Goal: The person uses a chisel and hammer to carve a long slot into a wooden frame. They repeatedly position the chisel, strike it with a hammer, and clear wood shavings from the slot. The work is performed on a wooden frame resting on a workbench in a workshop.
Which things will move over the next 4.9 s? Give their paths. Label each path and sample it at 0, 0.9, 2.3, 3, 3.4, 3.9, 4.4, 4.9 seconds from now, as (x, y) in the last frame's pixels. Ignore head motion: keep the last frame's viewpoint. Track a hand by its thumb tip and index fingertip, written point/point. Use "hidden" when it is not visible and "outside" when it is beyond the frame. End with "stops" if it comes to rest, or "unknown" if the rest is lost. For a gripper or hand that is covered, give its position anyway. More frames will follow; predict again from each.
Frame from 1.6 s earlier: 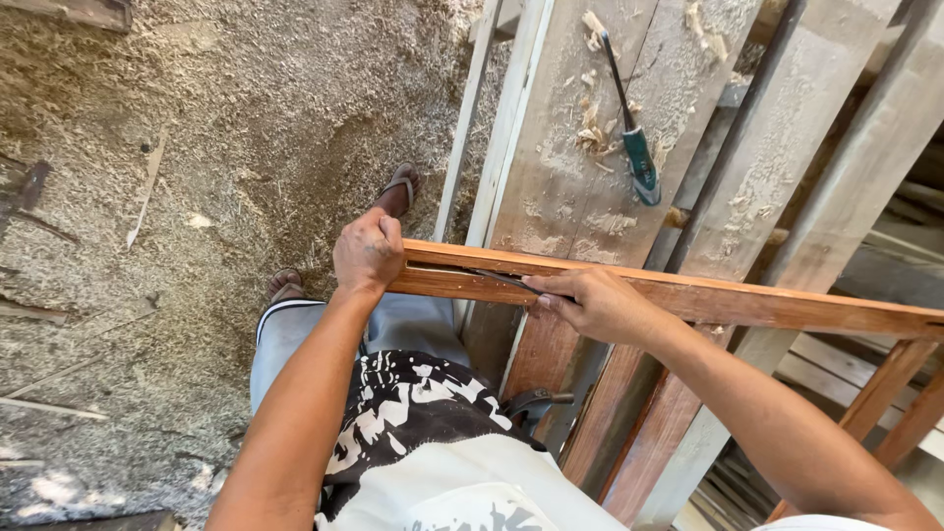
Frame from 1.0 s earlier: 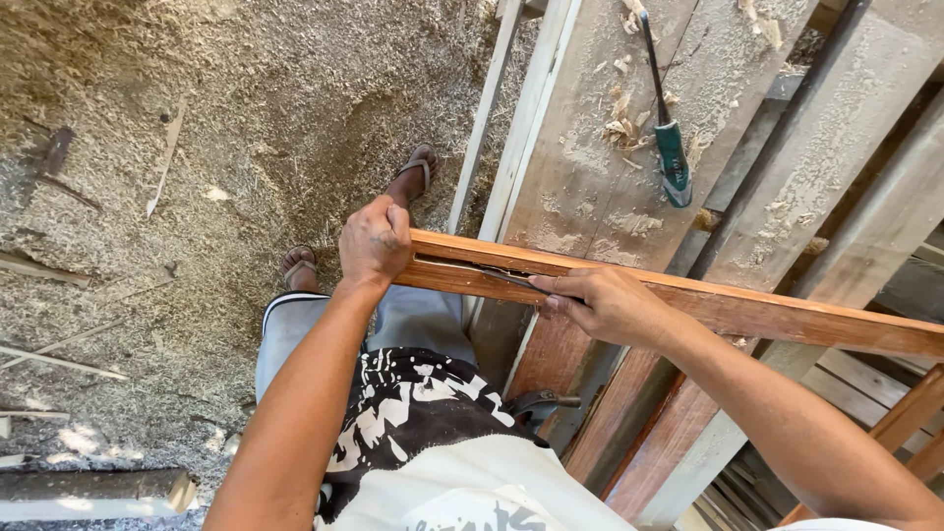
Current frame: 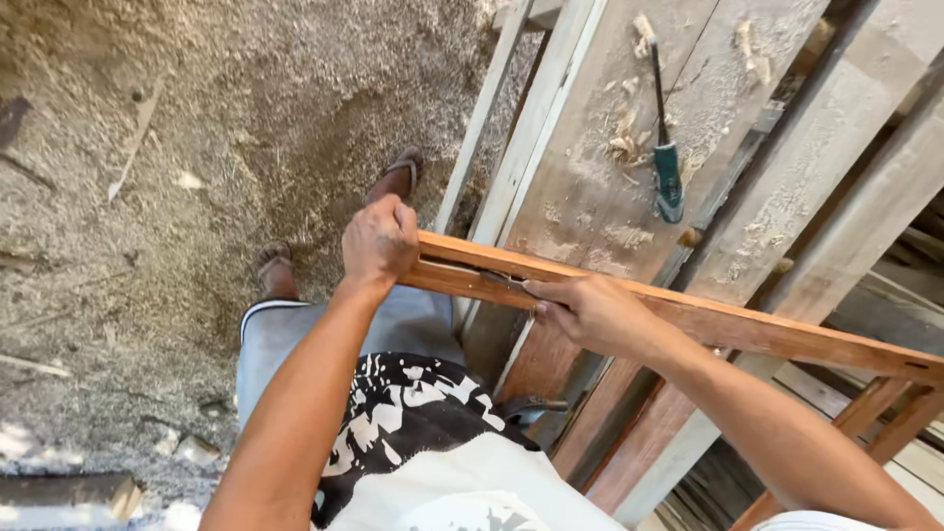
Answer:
small chisel with dark green handle: (528, 289) (509, 291) (508, 287) (520, 287) (513, 281) stops
left hand: (401, 200)/(398, 216) (405, 204)/(401, 219) (402, 200)/(401, 212) (377, 211)/(388, 220) (376, 207)/(382, 226) (378, 213)/(388, 234) stops
right hand: (547, 306)/(523, 282) (515, 307)/(506, 285) (515, 306)/(500, 282) (540, 314)/(521, 282) (532, 308)/(509, 279) (523, 300)/(508, 281) (538, 313)/(518, 283) (532, 308)/(505, 281)

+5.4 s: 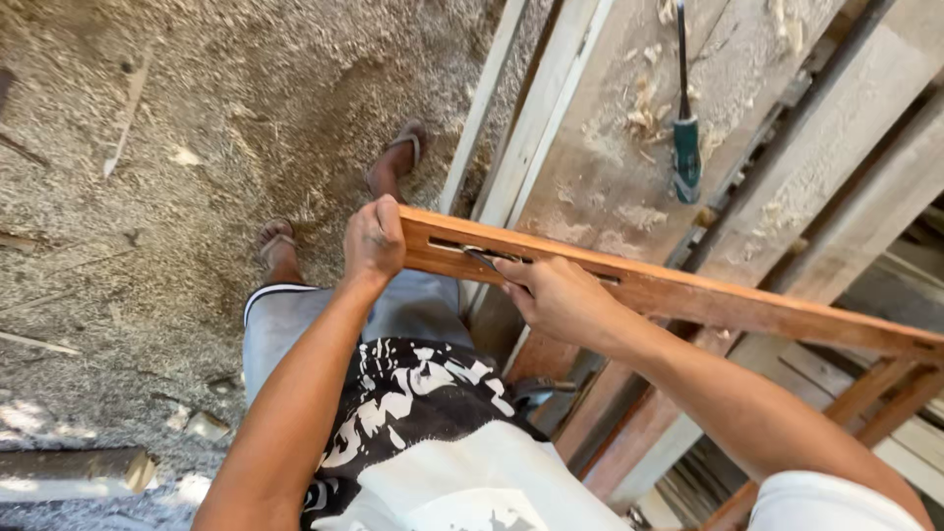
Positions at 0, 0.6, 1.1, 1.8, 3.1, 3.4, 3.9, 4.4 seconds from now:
small chisel with dark green handle: (501, 265) (517, 264) (489, 257) (518, 270) hidden hidden (520, 269) (513, 270)
left hand: (390, 204)/(397, 218) (385, 196)/(394, 214) (383, 195)/(398, 212) (385, 194)/(396, 214) (456, 175)/(453, 170) (457, 169)/(451, 163) (393, 190)/(397, 211) (392, 196)/(400, 214)
right hand: (511, 287)/(499, 268) (534, 292)/(513, 268) (508, 285)/(493, 261) (538, 285)/(506, 260) (468, 268)/(468, 267) (489, 295)/(489, 286) (533, 292)/(521, 265) (519, 290)/(506, 263)

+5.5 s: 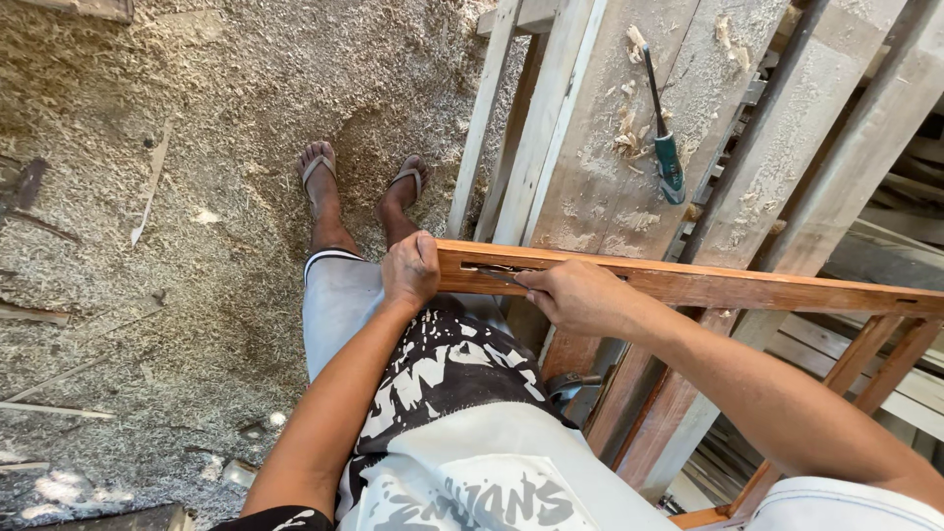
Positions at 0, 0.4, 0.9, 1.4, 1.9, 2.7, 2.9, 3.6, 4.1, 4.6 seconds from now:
small chisel with dark green handle: (521, 280) (508, 283) (523, 284) (520, 287) (498, 281) (508, 286) (510, 286) (506, 284) (489, 286) (496, 289)
right hand: (531, 294)/(517, 280) (518, 299)/(507, 287) (527, 305)/(515, 287) (531, 306)/(517, 286) (509, 297)/(499, 286) (519, 304)/(511, 287) (526, 304)/(516, 288) (515, 299)/(505, 283) (496, 301)/(493, 300) (504, 312)/(497, 292)

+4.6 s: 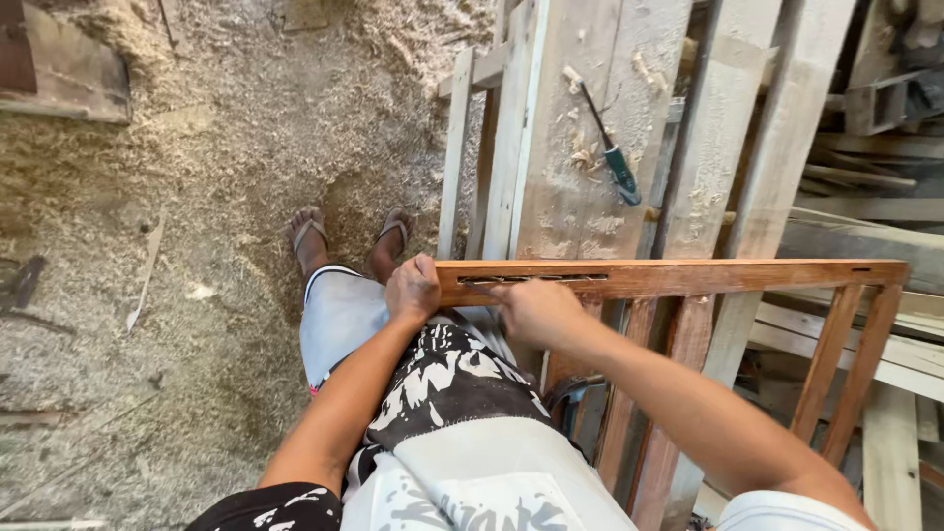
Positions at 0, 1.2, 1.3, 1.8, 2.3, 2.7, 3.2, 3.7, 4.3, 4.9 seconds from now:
small chisel with dark green handle: (494, 292) (484, 302) (484, 299) (611, 349) (608, 358) (588, 370) (553, 384) (568, 436) (585, 409) (591, 388)
left hand: (422, 256)/(428, 271) (420, 260)/(426, 276) (418, 256)/(423, 270) (531, 272)/(550, 265) (559, 279)/(573, 270) (570, 266)/(575, 260) (558, 276)/(560, 273) (552, 267)/(557, 257) (583, 206)/(604, 206) (557, 177)/(566, 152)
right hand: (505, 309)/(496, 296) (483, 326)/(483, 305) (490, 326)/(490, 299) (606, 351)/(608, 330) (606, 370)/(605, 353) (582, 380)/(585, 369) (552, 398)/(552, 383) (566, 447)/(569, 429) (585, 420)/(588, 404) (592, 399)/(593, 381)

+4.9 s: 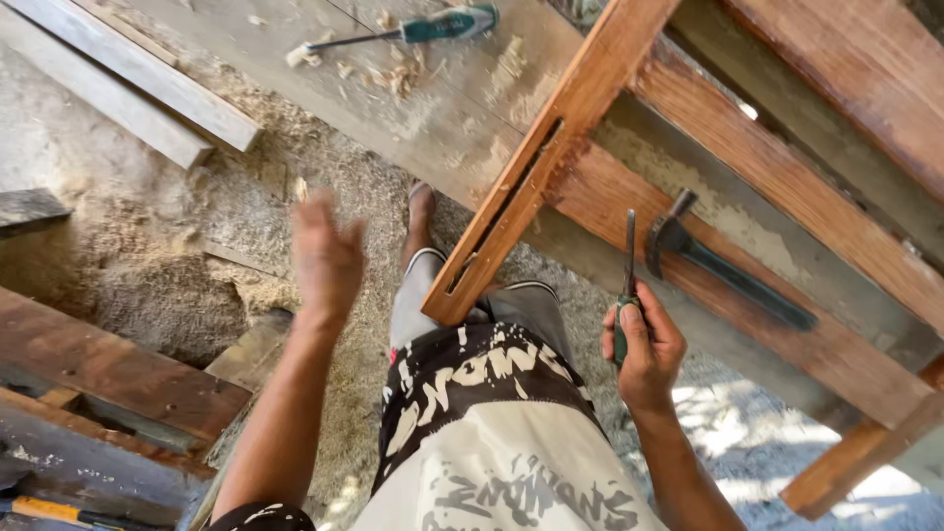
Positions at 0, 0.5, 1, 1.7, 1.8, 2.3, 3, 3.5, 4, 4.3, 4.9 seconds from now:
small chisel with dark green handle: (627, 291) (600, 258) (612, 266) (621, 278) (627, 275) (652, 281) (668, 195) (479, 74) (471, 55) stops
large chisel with teal and grey handle: (401, 32) (401, 32) (401, 32) (401, 32) (401, 32) (401, 32) (401, 32) (375, 34) (582, 141) (618, 125) (609, 101)
left hand: (360, 210)/(339, 187) (490, 269)/(478, 252) (311, 256)/(284, 232) (474, 283)/(472, 260) (490, 287)/(495, 247) (528, 238)/(542, 213) (472, 132)/(475, 124) (391, 35)/(386, 14) (559, 153)/(591, 136) (617, 151)/(631, 132) (596, 124)/(635, 93)
right hand: (631, 306)/(629, 274) (603, 265)/(595, 279) (614, 283)/(606, 260) (626, 299)/(622, 264) (631, 298)/(629, 264) (658, 306)/(655, 270) (648, 221)/(655, 205) (452, 78)/(481, 77) (592, 118)/(592, 107) (640, 87)/(652, 86) (622, 82)/(658, 58)

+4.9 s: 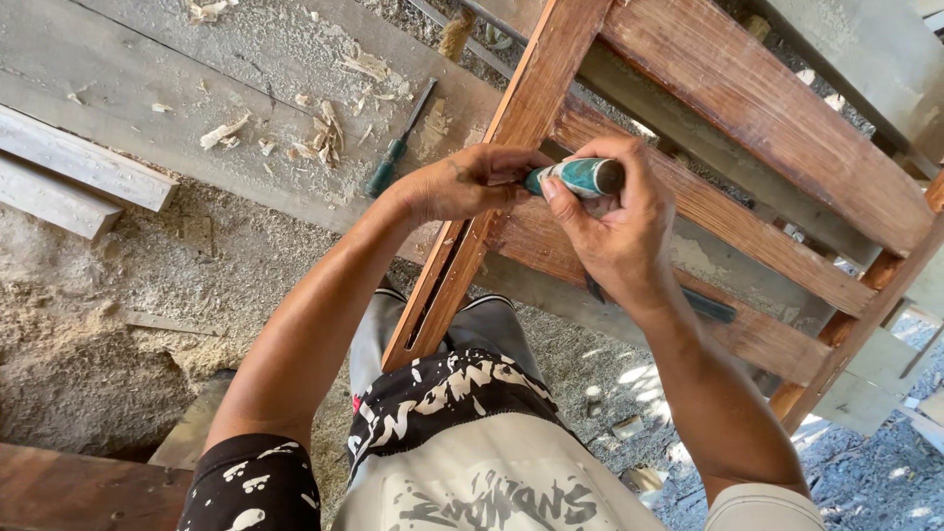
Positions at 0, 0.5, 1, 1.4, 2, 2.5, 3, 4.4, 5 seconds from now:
large chisel with teal and grey handle: (537, 181) (512, 184) (528, 200) (525, 199) (478, 258) (522, 223) (493, 224) (467, 352) (544, 324)
left hand: (528, 201)/(558, 168) (519, 208)/(540, 181) (520, 217)/(538, 193) (517, 221)/(533, 196) (480, 268)/(495, 242) (527, 246)/(542, 213) (496, 244)/(504, 220) (464, 362)/(463, 343) (569, 333)/(552, 312)
right hand: (547, 181)/(576, 161) (508, 201)/(530, 177) (538, 208)/(558, 188) (527, 205)/(550, 183) (469, 295)/(490, 272) (537, 224)/(564, 206) (486, 245)/(504, 224) (477, 374)/(489, 343) (543, 360)/(569, 334)

